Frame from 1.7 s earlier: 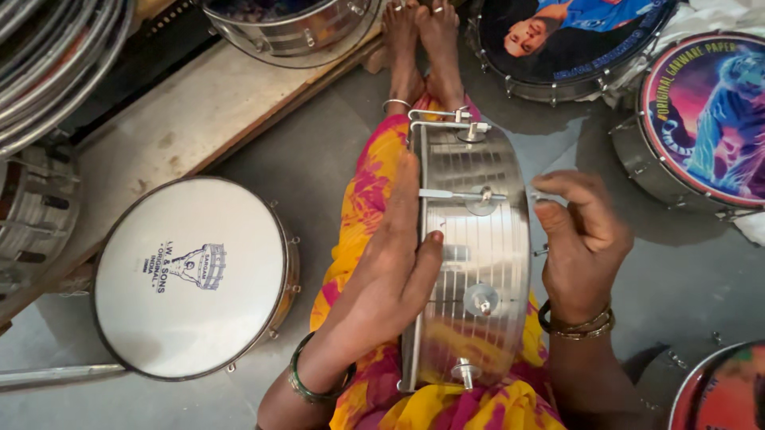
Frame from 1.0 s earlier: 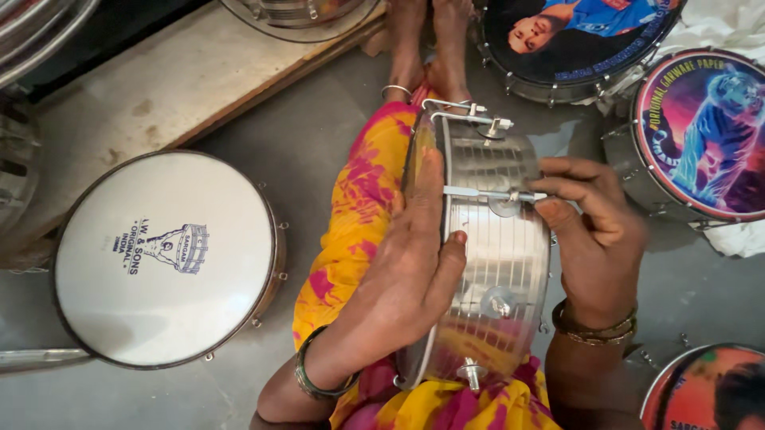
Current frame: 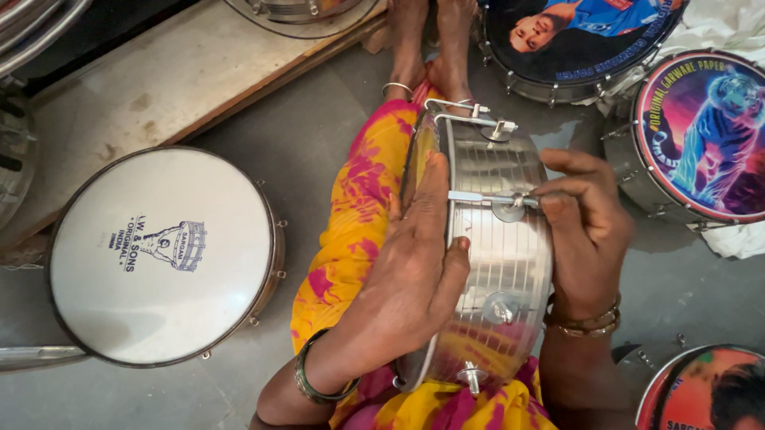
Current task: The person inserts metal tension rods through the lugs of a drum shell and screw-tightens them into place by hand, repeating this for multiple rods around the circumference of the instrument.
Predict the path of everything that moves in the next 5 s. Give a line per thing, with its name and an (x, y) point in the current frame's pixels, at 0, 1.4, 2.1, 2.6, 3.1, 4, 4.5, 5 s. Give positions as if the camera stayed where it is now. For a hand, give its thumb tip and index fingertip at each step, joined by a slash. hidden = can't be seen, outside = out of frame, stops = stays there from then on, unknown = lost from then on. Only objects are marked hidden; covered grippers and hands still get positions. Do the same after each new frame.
hooked metal tension rod: (482, 198) (494, 200) (514, 206) (512, 209) stops
small metal nut: (531, 202) (551, 206) (560, 210) (561, 213) (563, 215) (558, 216) stops
left hand: (461, 250)/(431, 162) (460, 252)/(438, 165) (468, 255)/(445, 167) (465, 258)/(441, 170) (465, 259)/(442, 168) (467, 261)/(443, 167) stops
right hand: (547, 191)/(540, 191) (679, 278)/(554, 194) (668, 254)/(543, 192) (600, 228)/(540, 184) (533, 222)/(536, 200) (528, 228)/(541, 197) (526, 223)/(538, 196) (532, 227)/(542, 201)

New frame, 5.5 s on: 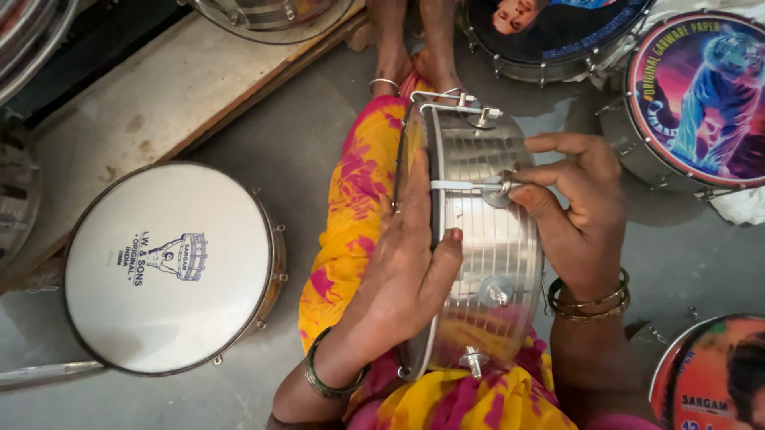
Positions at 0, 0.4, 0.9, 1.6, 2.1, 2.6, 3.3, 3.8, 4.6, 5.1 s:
steel drum shell: (473, 242) (476, 230) (477, 232) (477, 237) (482, 238) (480, 239) (480, 235) (474, 236) (461, 234) (450, 246)
hooked metal tension rod: (466, 185) (495, 183) stops
small metal nut: (512, 186) (532, 178) stops
left hand: (453, 239)/(410, 154) (449, 264)/(404, 172) (460, 271)/(415, 178) (480, 137)/(444, 77) (472, 153)/(461, 80) (474, 154)/(460, 81) (480, 148)/(457, 76) (457, 151)/(423, 72) (435, 325)/(385, 231) (417, 309)/(364, 217)
right hand: (509, 186)/(518, 173) (549, 154)/(547, 115) (501, 111)/(506, 107) (509, 112)/(503, 114) (511, 100)/(512, 113) (513, 119)/(508, 111) (527, 95)/(514, 106) (482, 182)/(452, 190) (472, 187)/(447, 190) (515, 218)/(495, 215)

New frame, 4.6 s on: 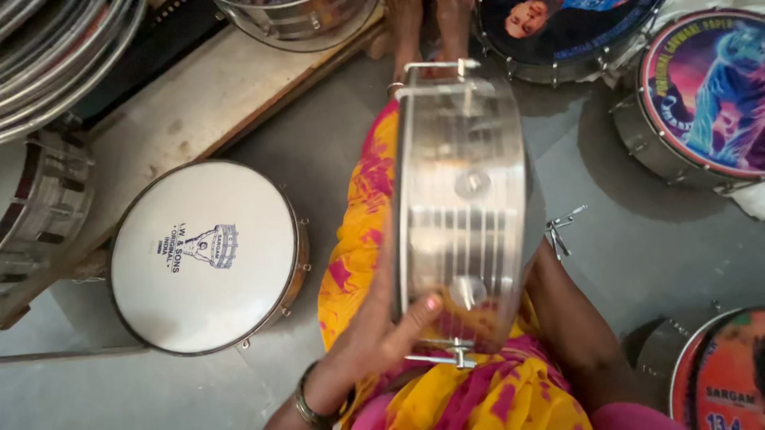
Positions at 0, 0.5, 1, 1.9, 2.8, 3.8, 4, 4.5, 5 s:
steel drum shell: (464, 217) (459, 220) (485, 220) (493, 229) (472, 263) stops
hooked metal tension rod: hidden hidden (567, 246) (623, 128) (469, 115) (466, 109) (471, 111) (461, 109) (460, 109)
small metal nut: hidden hidden hidden (664, 110) (490, 132) (483, 135) (491, 142) (485, 136) (484, 136)
left hand: (435, 296)/(388, 212) (417, 281)/(369, 201) (451, 285)/(415, 215) (461, 276)/(414, 190) (473, 129)/(481, 105) (475, 115)/(471, 106) (476, 119)/(474, 112) (467, 113)/(465, 110) (466, 111)/(461, 105)
right hand: (478, 176)/(453, 180) (523, 206)/(503, 205) (574, 241)/(575, 238) (596, 145)/(591, 119) (489, 143)/(480, 116) (484, 149)/(476, 132) (469, 161)/(478, 129) (487, 146)/(477, 118) (489, 140)/(473, 121)

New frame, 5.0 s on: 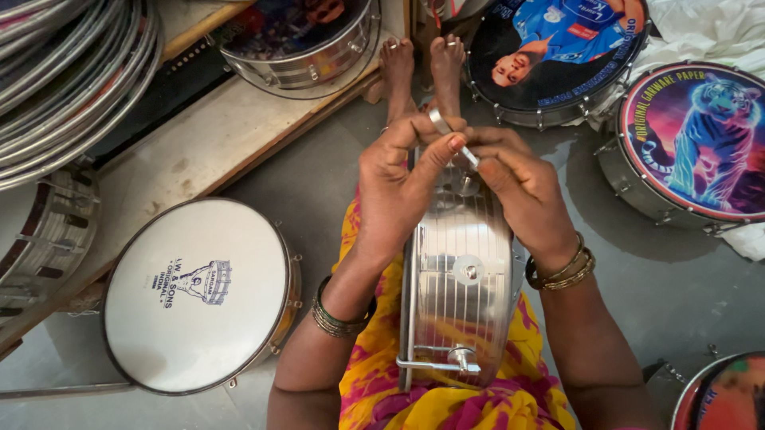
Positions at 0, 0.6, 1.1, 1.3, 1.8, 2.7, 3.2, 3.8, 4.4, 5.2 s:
hooked metal tension rod: (454, 140) (453, 139) (449, 138) (451, 140) (458, 148) (465, 164) (457, 165) (452, 165) (454, 167) (431, 171)
small metal nut: (477, 165) (481, 166) (479, 163) (482, 166) (484, 163) (497, 162) (497, 171) (487, 168) (493, 171) (505, 162)
left hand: (458, 140)/(454, 136) (455, 142)/(453, 138) (454, 140)/(453, 130) (452, 141)/(449, 138) (455, 162)/(447, 116) (444, 180)/(455, 152) (429, 158)/(427, 168) (417, 158)/(420, 157) (416, 159)/(420, 159) (403, 169)/(394, 160)
right hand: (481, 168)/(467, 151) (467, 179)/(470, 149) (471, 183)/(478, 146) (471, 173)/(471, 153) (484, 169)/(477, 158) (509, 160)/(487, 158) (485, 174)/(497, 164) (489, 179)/(496, 171) (497, 170)/(485, 157) (505, 172)/(512, 155)

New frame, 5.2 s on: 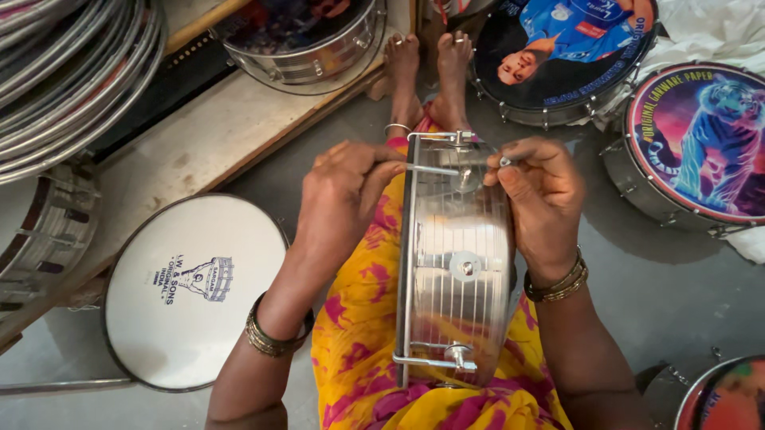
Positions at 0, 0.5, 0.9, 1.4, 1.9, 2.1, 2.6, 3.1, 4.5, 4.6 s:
hooked metal tension rod: (430, 170) (437, 174) (440, 177) (439, 177) (447, 179) (449, 183) (449, 188) stops
small metal nut: (504, 161) (505, 163) (507, 166) (512, 164) (523, 161) (508, 179) (500, 184) (502, 191) stops
left hand: (402, 168)/(393, 159) (418, 173)/(411, 165) (418, 174)/(420, 167) (393, 156)/(417, 150) (430, 221)/(405, 155) (431, 231)/(406, 164) (430, 239)/(405, 168) stops
right hand: (505, 171)/(512, 154) (505, 173)/(511, 155) (507, 174)/(514, 158) (513, 171)/(520, 155) (524, 167)/(524, 148) (507, 187)/(507, 168) (502, 188)/(494, 175) (503, 190)/(497, 183) (510, 196)/(505, 184) (520, 190)/(506, 189)

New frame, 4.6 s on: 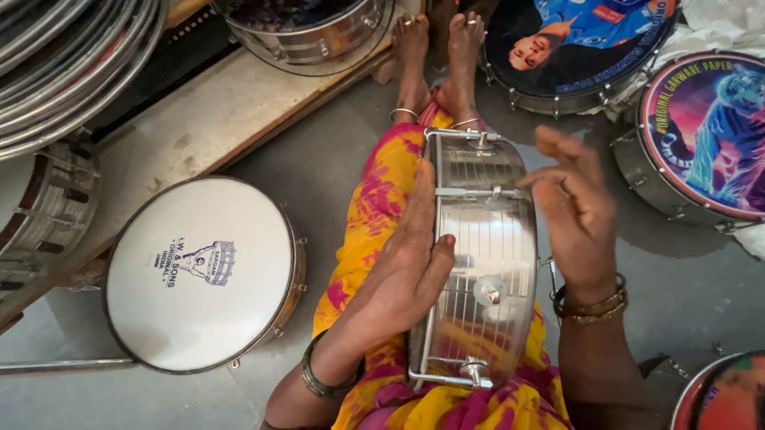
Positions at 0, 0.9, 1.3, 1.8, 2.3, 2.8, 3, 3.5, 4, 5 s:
right hand: (542, 190)/(525, 187) (599, 194)/(531, 163) (531, 188)/(521, 180) (587, 208)/(528, 178) (612, 217)/(521, 187) (610, 218)/(518, 185) (634, 212)/(524, 182) (519, 190)/(510, 184) (519, 201)/(514, 185) (603, 197)/(517, 178)

